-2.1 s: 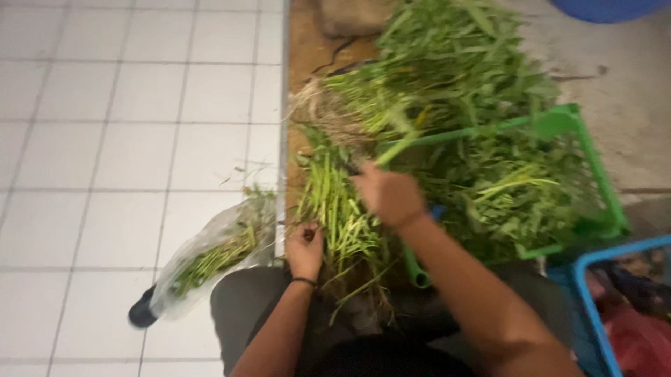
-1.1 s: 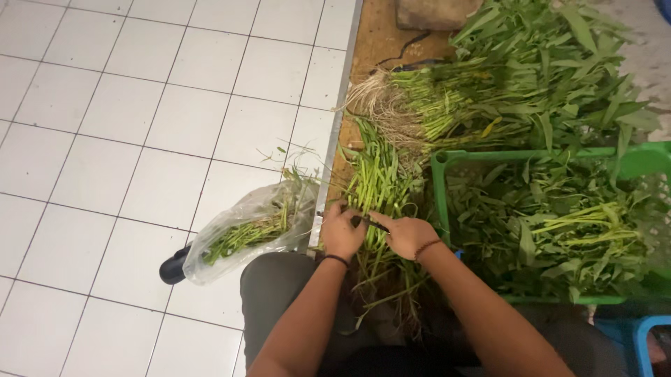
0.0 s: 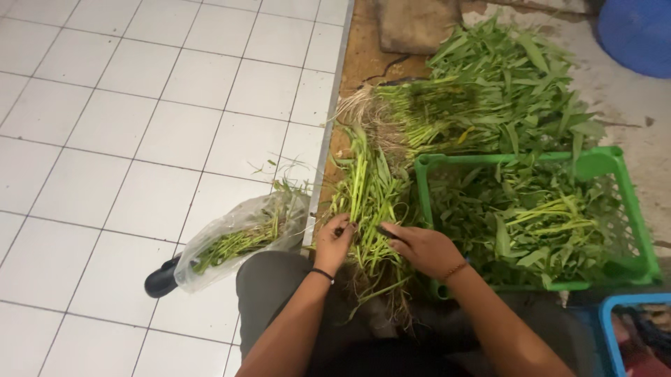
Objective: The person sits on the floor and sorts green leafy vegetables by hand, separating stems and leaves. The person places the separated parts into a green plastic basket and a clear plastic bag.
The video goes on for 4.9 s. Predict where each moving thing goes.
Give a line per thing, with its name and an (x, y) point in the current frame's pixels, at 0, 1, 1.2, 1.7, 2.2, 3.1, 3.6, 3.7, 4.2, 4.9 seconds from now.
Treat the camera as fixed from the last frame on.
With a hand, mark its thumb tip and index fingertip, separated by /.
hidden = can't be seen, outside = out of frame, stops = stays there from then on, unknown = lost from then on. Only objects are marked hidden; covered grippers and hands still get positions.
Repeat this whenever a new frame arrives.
black and blue utility knife: (411, 245) (391, 224) (396, 223) (554, 244) (501, 246) (441, 252) (404, 256) (386, 242) (377, 231) (370, 230)
water spinach stalk: (359, 192) (397, 184) (401, 185) (573, 206) hidden hidden hidden hidden hidden hidden
water spinach stalk: hidden hidden hidden hidden hidden (356, 208) (370, 197) (372, 198) (391, 203) (388, 198)
left hand: (353, 224)/(351, 213) (359, 231)/(360, 223) (356, 233)/(355, 225) (354, 227)/(354, 217) (352, 228)/(345, 207) (327, 214)/(326, 209) (335, 221)/(335, 216) (339, 223)/(337, 217) (345, 229)/(345, 223) (337, 231)/(337, 222)
right hand: (390, 243)/(380, 221) (360, 218)/(372, 213) (366, 213)/(377, 209) (520, 217)/(527, 206) (467, 226)/(479, 219) (535, 234)/(561, 205) (378, 250)/(367, 231) (364, 235)/(356, 211) (354, 218)/(365, 214) (345, 217)/(358, 215)

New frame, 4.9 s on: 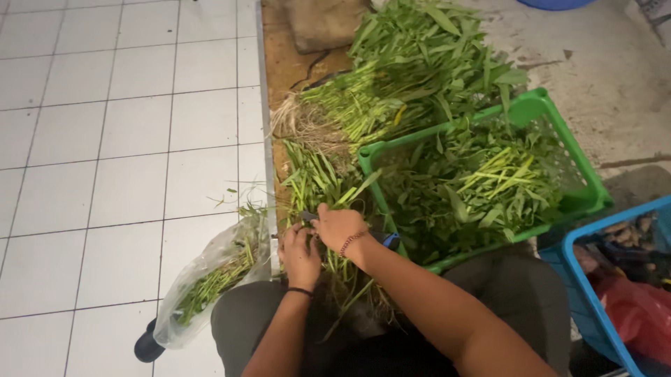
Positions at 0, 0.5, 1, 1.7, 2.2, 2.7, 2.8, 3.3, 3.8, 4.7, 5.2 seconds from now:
black and blue utility knife: (346, 228) (361, 208) (480, 237) (448, 245) (437, 246) (434, 243) (437, 242) (439, 201) (436, 209) (431, 207) (429, 212)
handful of trimmed water spinach stems: (500, 174) (500, 174) (500, 174) (493, 174) (492, 173) (478, 171) (469, 164) (455, 160) (465, 163) (449, 171) (463, 167)
water spinach stalk: (354, 193) (365, 174) hidden hidden hidden hidden hidden hidden hidden hidden hidden
left hand: (315, 239)/(312, 231) (301, 243)/(301, 235) (359, 201)/(362, 189) (437, 190)/(427, 174) (437, 197)/(416, 180) (423, 190)/(409, 168) (420, 181)/(405, 168) (415, 170)/(409, 167) (412, 185)/(410, 169) (396, 204)/(393, 188) (404, 196)/(401, 183)
right hand: (318, 223)/(331, 218) (327, 198)/(339, 196) (451, 220)/(455, 205) (424, 224)/(424, 207) (408, 224)/(415, 207) (406, 225)/(408, 206) (412, 227)/(414, 204) (428, 183)/(428, 195) (418, 187)/(416, 186) (421, 187)/(417, 190) (418, 190)/(408, 173)

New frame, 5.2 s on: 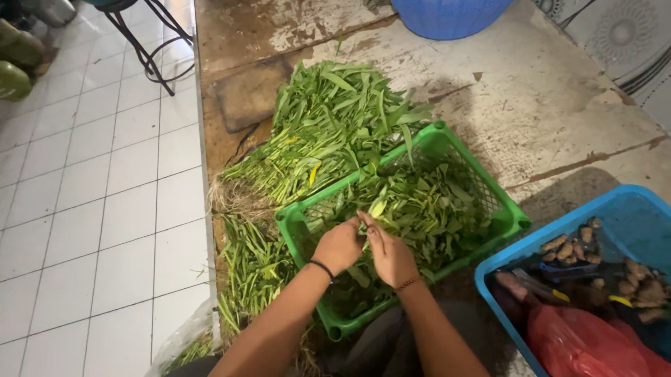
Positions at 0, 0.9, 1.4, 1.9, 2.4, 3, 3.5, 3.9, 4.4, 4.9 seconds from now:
black and blue utility knife: (386, 251) (392, 248) (398, 241) (411, 246) (396, 247) (414, 242) (427, 259) (430, 249) (425, 248) (407, 258)
handful of trimmed water spinach stems: (373, 213) (379, 221) (382, 226) (375, 219) (381, 218) (385, 220) hidden hidden hidden hidden
left hand: (362, 239)/(360, 225) (371, 240)/(367, 236) (381, 243)/(374, 191) (368, 236)/(365, 238) (375, 231)/(370, 226) (374, 221)/(375, 210) (362, 236)/(355, 219) (355, 238)/(350, 235) (353, 251)/(347, 247) (354, 256)/(348, 245)
right hand: (370, 232)/(360, 216) (380, 225)/(380, 226) (380, 228)/(386, 220) (395, 221)/(392, 196) (382, 229)/(379, 210) (414, 212)/(410, 199) (419, 220)/(433, 198) (425, 222)/(414, 204) (421, 225)/(408, 214) (387, 240)/(374, 225)

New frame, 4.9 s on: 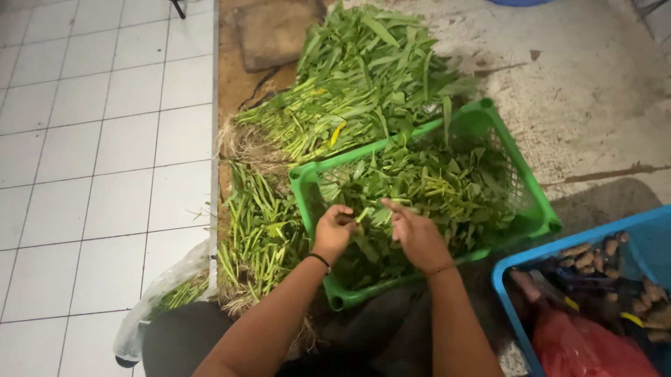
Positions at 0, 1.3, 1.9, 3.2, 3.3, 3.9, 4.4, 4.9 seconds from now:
black and blue utility knife: (413, 237) (474, 221) (479, 241) (355, 237) (355, 230) hidden hidden hidden
water spinach stalk: hidden hidden (287, 202) (339, 208) (345, 202) (329, 241) (327, 246) (400, 232)
left hand: (356, 224)/(351, 213) (408, 252)/(408, 244) (292, 228)/(289, 226) (308, 244)/(310, 238) (307, 245)/(309, 238) (330, 256)/(337, 252) (315, 255)/(321, 253) (397, 245)/(406, 237)
right hand: (396, 216)/(385, 199) (451, 216)/(462, 192) (456, 235)/(456, 217) (320, 222)/(333, 220) (321, 214)/(335, 215) (329, 296)/(316, 280) (331, 267)/(314, 237) (406, 234)/(399, 219)

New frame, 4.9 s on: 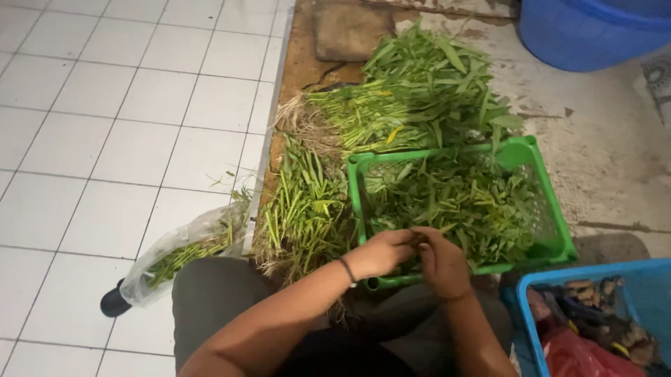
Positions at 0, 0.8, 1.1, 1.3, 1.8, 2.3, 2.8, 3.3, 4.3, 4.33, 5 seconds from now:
black and blue utility knife: hidden hidden hidden (516, 239) (542, 269) (472, 252) (382, 231) (349, 224) hidden hidden hidden
water spinach stalk: (417, 239) (451, 235) (476, 241) hidden hidden hidden hidden hidden hidden hidden hidden
water spinach stalk: hidden hidden hidden hidden (302, 174) (350, 196) (323, 193) (346, 199) (404, 232) (413, 236) hidden
left hand: (413, 250)/(420, 245) (452, 241)/(445, 247) (468, 250)/(467, 249) (461, 248)/(462, 241) (302, 185)/(299, 183) (349, 200)/(350, 199) (315, 220)/(319, 212) (329, 227)/(331, 223) (374, 241)/(382, 236) (378, 241)/(385, 237) (430, 232)/(433, 232)
right hand: (423, 242)/(419, 227) (459, 236)/(456, 234) (494, 220)/(491, 224) (518, 228)/(519, 226) (538, 242)/(561, 223) (445, 238)/(436, 221) (372, 222)/(364, 205) (326, 217)/(339, 219) (389, 248)/(383, 222) (392, 245)/(387, 221) (488, 207)/(489, 198)

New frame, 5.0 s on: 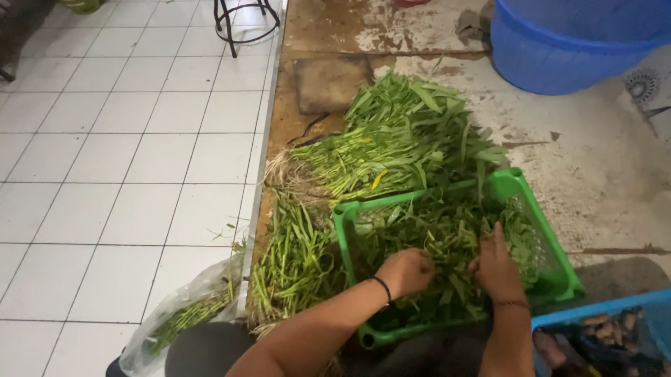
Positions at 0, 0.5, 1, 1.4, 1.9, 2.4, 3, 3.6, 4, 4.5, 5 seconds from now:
black and blue utility knife: hidden (428, 277) (428, 282) (414, 292) (435, 290) (470, 280) (458, 309) stops
bunch of water spinach with roots and a yellow leaf: (375, 182) (365, 194) (359, 167) (353, 79) (296, 210) (327, 257) (335, 249) (338, 249) (335, 253) (331, 257) (321, 254)
left hand: (433, 270)/(436, 269) (342, 212)/(340, 203) (336, 179)/(330, 166) (293, 124)/(298, 111) (263, 256)/(262, 240) (312, 302)/(309, 281) (345, 303)/(327, 286) (338, 296)/(327, 279) (335, 298)/(328, 281) (325, 291)/(322, 281) (293, 285)/(291, 275)
right hand: (489, 238)/(491, 227) (430, 254)/(402, 250) (421, 249)/(398, 247) (384, 256)/(376, 260) (417, 273)/(423, 264) (451, 272)/(469, 255) (348, 290)/(344, 276) (339, 283)/(332, 280) (356, 274)/(348, 269) (375, 356)/(360, 336) (379, 349)/(363, 331)

